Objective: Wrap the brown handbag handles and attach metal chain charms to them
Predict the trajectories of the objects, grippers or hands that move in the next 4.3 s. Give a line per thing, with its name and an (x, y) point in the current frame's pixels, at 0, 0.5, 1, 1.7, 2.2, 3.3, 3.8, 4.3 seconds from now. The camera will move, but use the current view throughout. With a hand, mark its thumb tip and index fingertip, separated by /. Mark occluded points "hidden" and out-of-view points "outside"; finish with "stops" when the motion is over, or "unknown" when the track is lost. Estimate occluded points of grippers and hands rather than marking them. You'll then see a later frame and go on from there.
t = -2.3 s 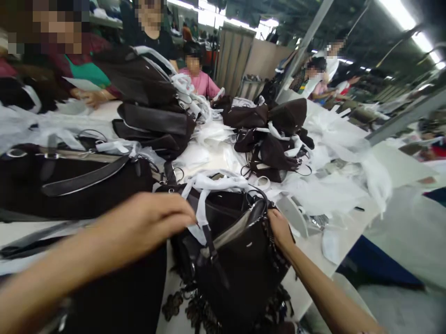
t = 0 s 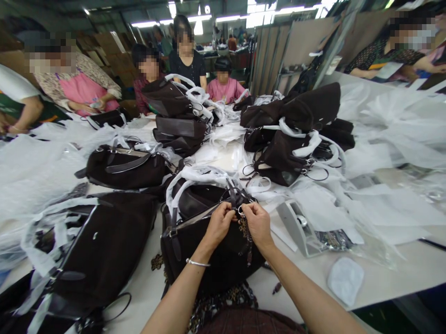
brown handbag with white-wrapped handles: (210, 241) (210, 238) (209, 238) (210, 239) (209, 239) (198, 216) (205, 209) (215, 211)
metal chain charm with ring: (245, 229) (242, 227) (239, 229) (243, 222) (238, 220) (235, 220) (236, 223) (237, 226)
left hand: (234, 211)/(233, 213) (234, 213)/(235, 213) (237, 214)/(240, 212) (236, 211)/(236, 209) (233, 212)/(235, 208) (232, 214)/(237, 210) (235, 221)/(237, 216) (240, 220)/(240, 217)
right hand: (244, 205)/(245, 213) (240, 205)/(241, 212) (242, 203)/(243, 205) (242, 203)/(244, 215) (243, 205)/(244, 218) (239, 207)/(240, 211) (237, 218)/(241, 220) (240, 217)/(241, 220)

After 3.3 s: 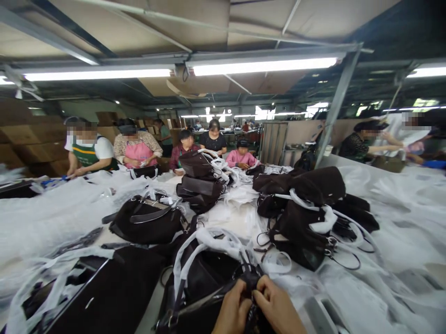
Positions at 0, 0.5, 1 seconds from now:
brown handbag with white-wrapped handles: (209, 297) (218, 288) (230, 293)
metal chain charm with ring: (253, 314) (254, 319) (256, 325)
left hand: (249, 302)/(255, 296) (253, 315)/(255, 308) (260, 314)/(259, 309)
right hand: (257, 292)/(259, 300) (255, 312)/(260, 315) (259, 310)/(260, 315)

